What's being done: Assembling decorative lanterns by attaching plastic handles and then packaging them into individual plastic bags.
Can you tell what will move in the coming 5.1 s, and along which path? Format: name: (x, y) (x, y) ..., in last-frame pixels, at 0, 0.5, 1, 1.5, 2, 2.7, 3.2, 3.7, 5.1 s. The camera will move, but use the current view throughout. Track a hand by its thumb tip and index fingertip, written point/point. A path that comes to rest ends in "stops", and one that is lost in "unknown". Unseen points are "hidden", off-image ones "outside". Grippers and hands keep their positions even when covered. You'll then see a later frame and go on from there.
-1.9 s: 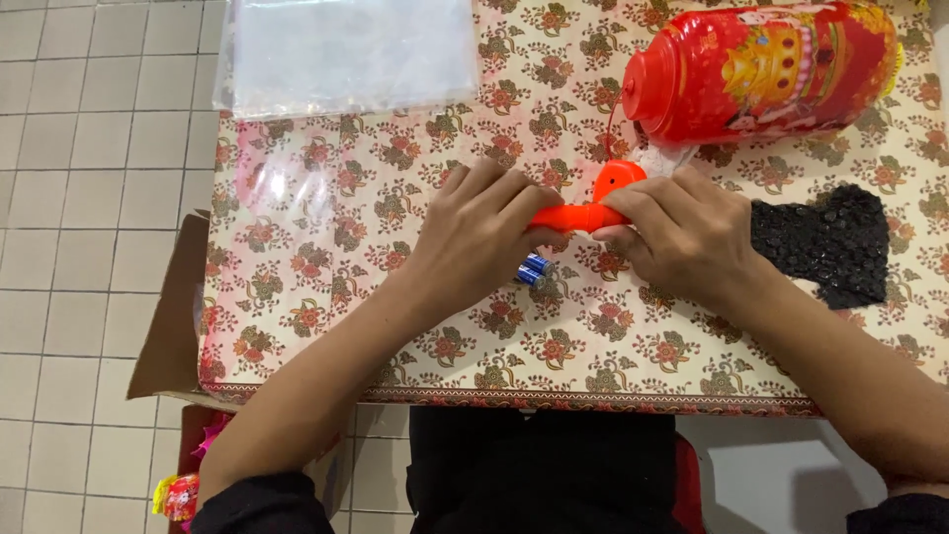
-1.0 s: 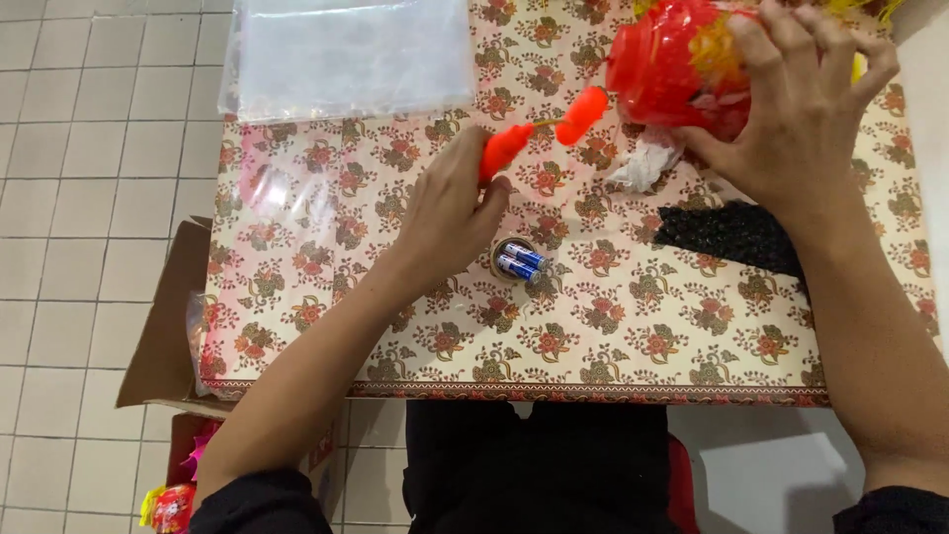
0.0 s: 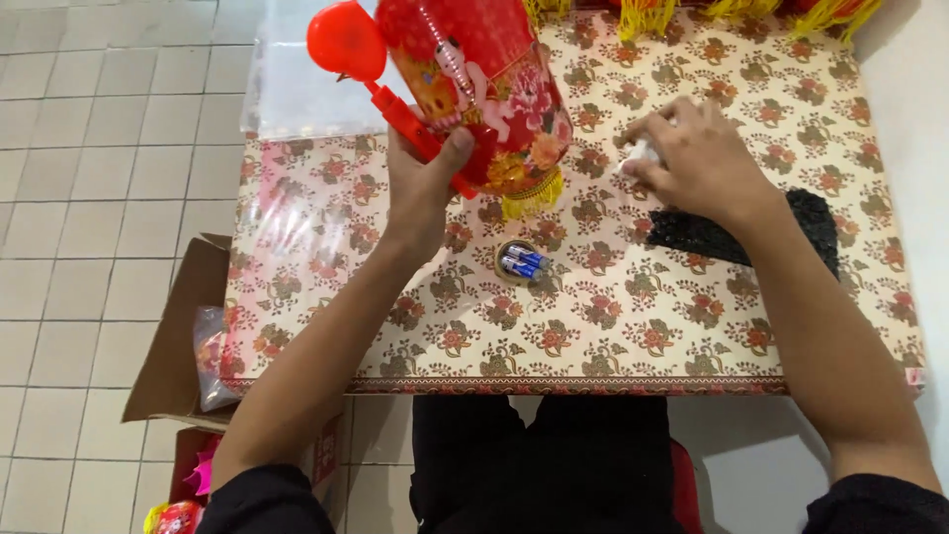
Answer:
red printed lantern with yellow tassel: (477, 86) (602, 170) (628, 209) (583, 138) (640, 185) (623, 181) (641, 199) (607, 203) (603, 196)
orange-red plastic handle with heart-shaped end: (412, 131) (499, 164) (534, 195) (493, 165) (532, 202) (513, 178) (533, 212) (507, 189) (496, 186)
crumpled white tissue: (639, 157) (701, 188) (720, 181) (601, 238) (735, 121) (661, 231) (735, 161) (636, 256) (671, 220)
left hand: (465, 134)/(442, 97) (540, 219)/(542, 170) (589, 285)/(589, 176) (540, 196)/(534, 170) (580, 258)/(570, 175) (554, 250)/(577, 191) (580, 281)/(558, 142) (551, 245)/(563, 182) (534, 228)/(526, 183)
right hand: (623, 169)/(627, 139) (682, 180)/(682, 159) (692, 267)/(697, 156) (597, 246)/(585, 211) (720, 150)/(770, 52) (662, 275)/(664, 196) (729, 174)/(754, 107) (649, 280)/(611, 215) (671, 277)/(675, 118)

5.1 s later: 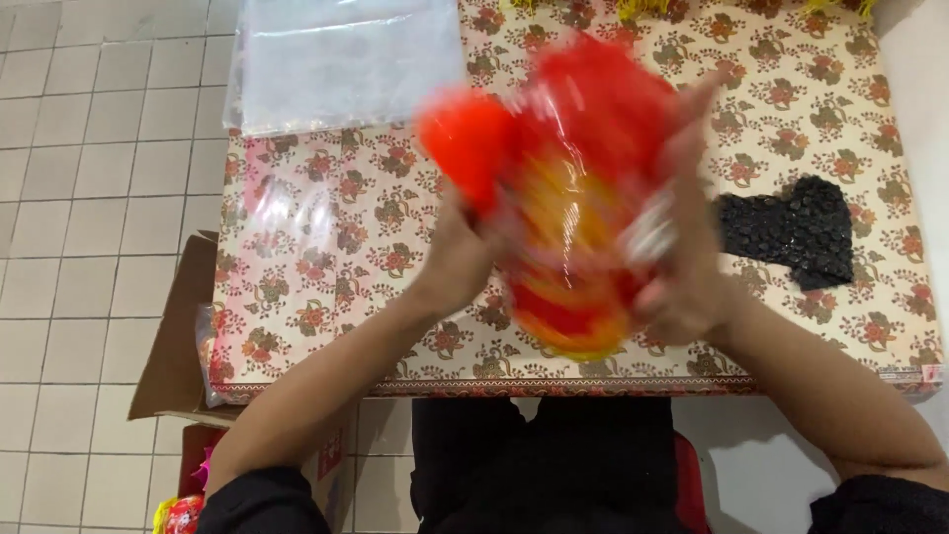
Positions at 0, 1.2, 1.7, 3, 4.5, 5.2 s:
red printed lantern with yellow tassel: (581, 200) (610, 239) (538, 152) (563, 185) (462, 135) (379, 86)
orange-red plastic handle with heart-shaped end: (477, 185) (482, 199) (441, 119) (449, 183) (305, 73) (277, 113)
crumpled white tissue: (649, 230) (744, 184) (618, 191) (660, 258) (601, 245) (600, 145)
left hand: (518, 229)/(510, 181) (510, 253)/(533, 168) (459, 148)/(528, 117) (511, 228)/(526, 218) (370, 159)/(490, 107) (339, 113)/(321, 71)
right hand: (653, 289)/(654, 115) (732, 206)/(782, 36) (598, 284)/(575, 256) (695, 123)/(523, 123) (579, 249)/(593, 240) (588, 190)/(581, 144)

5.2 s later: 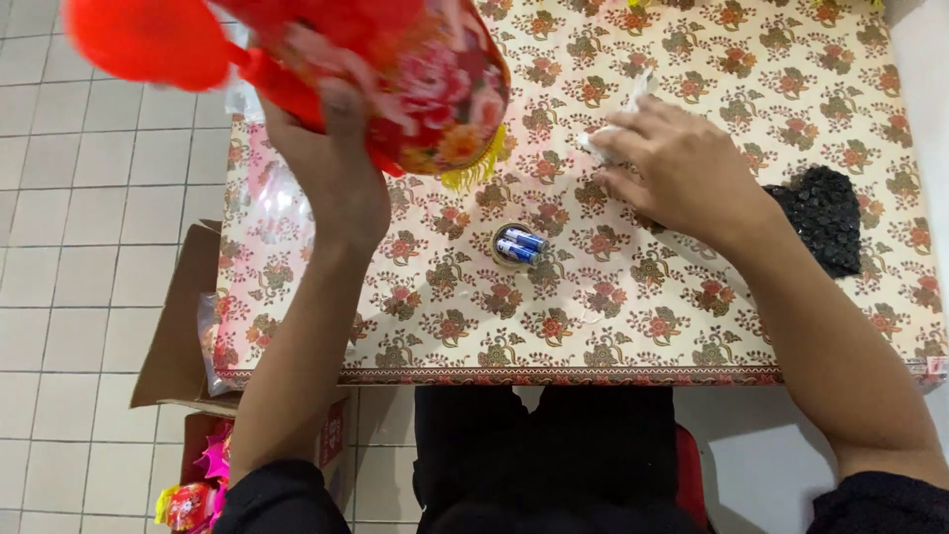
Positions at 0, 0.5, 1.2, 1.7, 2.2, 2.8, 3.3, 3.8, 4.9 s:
red printed lantern with yellow tassel: (393, 67) (290, 62) (158, 69) (216, 56) (365, 52) (390, 87) (442, 99) (482, 136) (528, 143)
orange-red plastic handle with heart-shaped end: (289, 92) (157, 88) (36, 94) (94, 92) (316, 78) (351, 107) (389, 131) (454, 165) (488, 222)
clear plastic bag: (344, 44) (344, 44) (333, 59) (490, 135) (669, 221) (645, 190) (699, 163) (687, 156) (737, 173)
left hand: (353, 92)/(333, 51) (236, 71)/(197, 53) (71, 41)/outside (160, 64)/(108, 56) (388, 115)/(297, 11) (412, 154)/(344, 30) (448, 181)/(391, 41) (478, 207)/(475, 89) (467, 253)/(454, 67)
right hand: (597, 179)/(591, 133) (538, 154)/(535, 156) (452, 62)/(446, 74) unknown

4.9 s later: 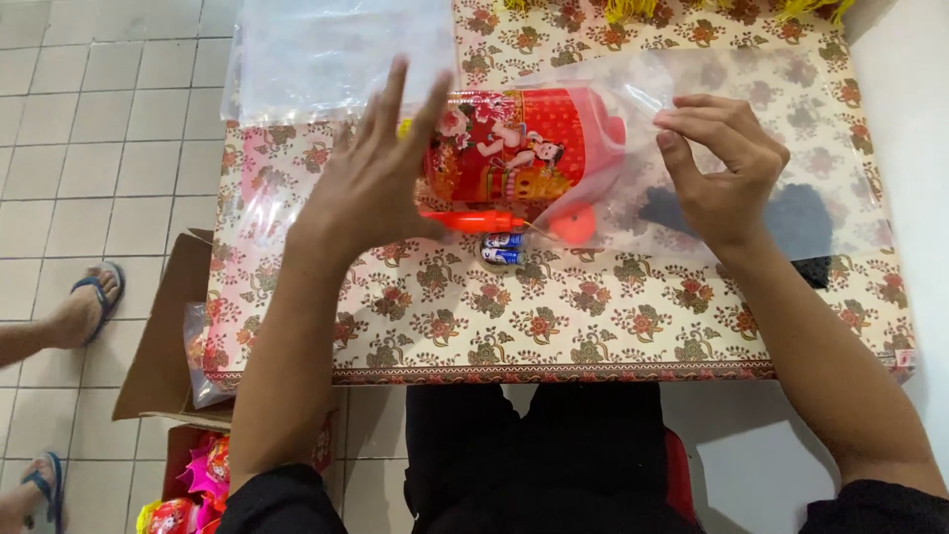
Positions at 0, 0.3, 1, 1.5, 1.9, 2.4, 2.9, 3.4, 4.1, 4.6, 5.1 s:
red printed lantern with yellow tassel: (512, 145) (542, 143) (579, 148) (622, 131) (640, 112) (587, 77) (551, 60) (569, 90) (629, 190) (640, 194) (634, 212)
orange-red plastic handle with heart-shaped end: (474, 221) (500, 215) (537, 207) (600, 196) (596, 173) (513, 156) (462, 133) (452, 165) (512, 204) (515, 228) (511, 240)
clear plastic bag: (697, 160) (689, 147) (662, 139) (646, 125) (595, 83) (562, 88) (500, 74) (524, 128) (619, 148) stops
black textured cloth: (771, 225) (771, 225) (771, 225) (771, 225) (771, 225) (771, 225) (643, 242) (698, 154) (720, 154) (741, 155) (741, 155)
left hand: (455, 252)/(441, 73) (473, 216)/(457, 85) (485, 160)/(481, 146) (479, 153)/(501, 134) (491, 136)/(357, 60) (491, 108)/(469, 58) (402, 63)/(428, 40) (422, 90)/(432, 60) (508, 145)/(508, 134) (463, 110)/(466, 113) (486, 109)/(493, 97)
right hand: (659, 125)/(660, 118) (635, 120)/(639, 106) (642, 87)/(647, 81) (711, 24)/(697, 26) unknown

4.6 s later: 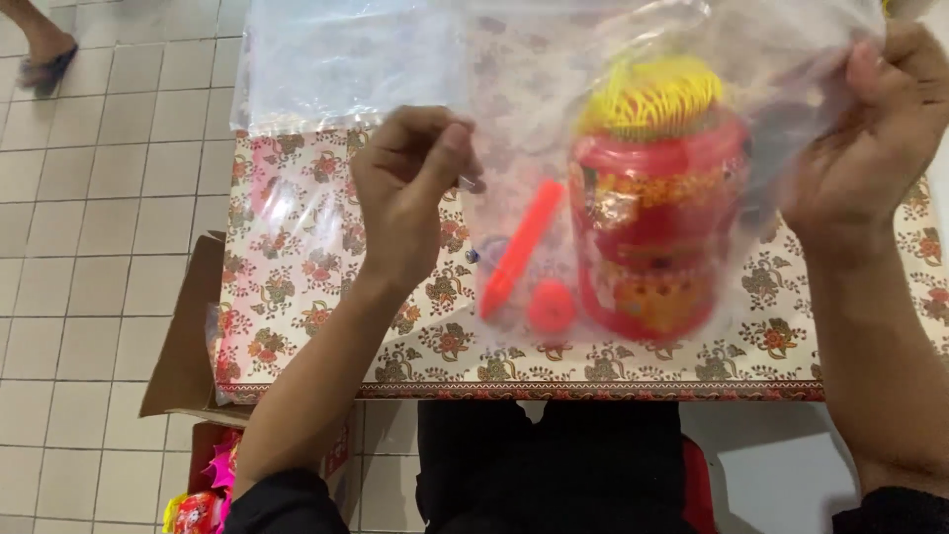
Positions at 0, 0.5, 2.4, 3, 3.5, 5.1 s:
red printed lantern with yellow tassel: (655, 215) (647, 237) (629, 249) (630, 242) (636, 219) (681, 305)
orange-red plastic handle with heart-shaped end: (522, 249) (516, 265) (520, 314) (523, 310) (527, 281) (529, 361)
clear plastic bag: (630, 163) (634, 162) (609, 170) (610, 187) (633, 165) (655, 272)
left hand: (463, 132)/(467, 135) (485, 135)/(494, 121) (467, 52)/outside (544, 124)/(505, 7) (488, 93)/outside (459, 161)/(457, 184)
right hand: (851, 47)/(850, 74) (865, 70)/(858, 41) outside (754, 76)/(721, 104) (797, 64)/(809, 87) (900, 106)/(910, 119)

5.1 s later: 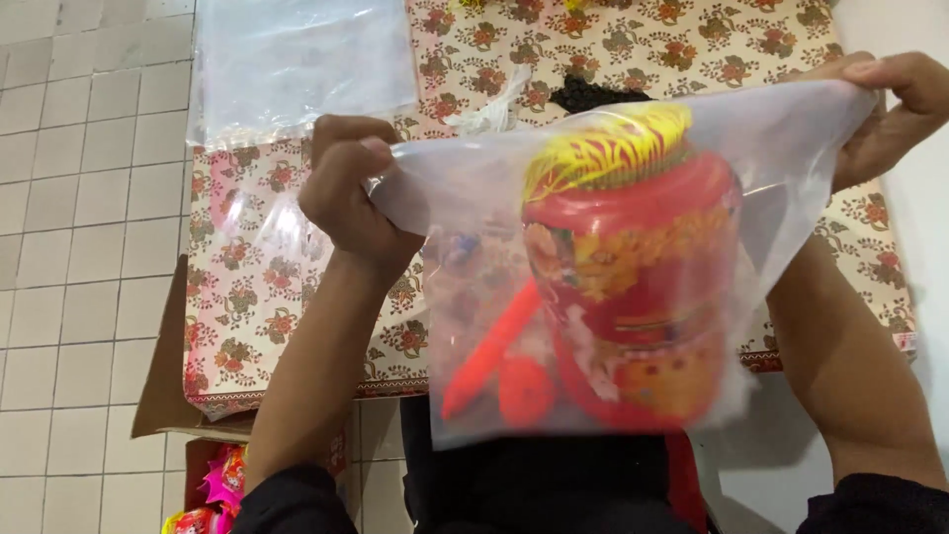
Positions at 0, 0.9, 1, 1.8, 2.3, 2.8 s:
red printed lantern with yellow tassel: (635, 282) (624, 154) (624, 148) (610, 134) (458, 162) (154, 462)
orange-red plastic handle with heart-shaped end: (492, 349) (522, 245) (528, 238) (493, 195) (350, 187) outside
clear plastic bag: (608, 252) (601, 183) (602, 177) (588, 157) (433, 183) (141, 490)
left hand: (387, 152)/(384, 174) (423, 112)/(467, 119) (406, 104)/(455, 130) (473, 109)/(469, 51) (352, 139)/(281, 74) (82, 465)/outside
right hand: (842, 73)/(851, 85) (673, 72)/(662, 18) (671, 76)/(684, 22) (684, 53)/outside (501, 174)/(522, 79) (126, 447)/(127, 375)

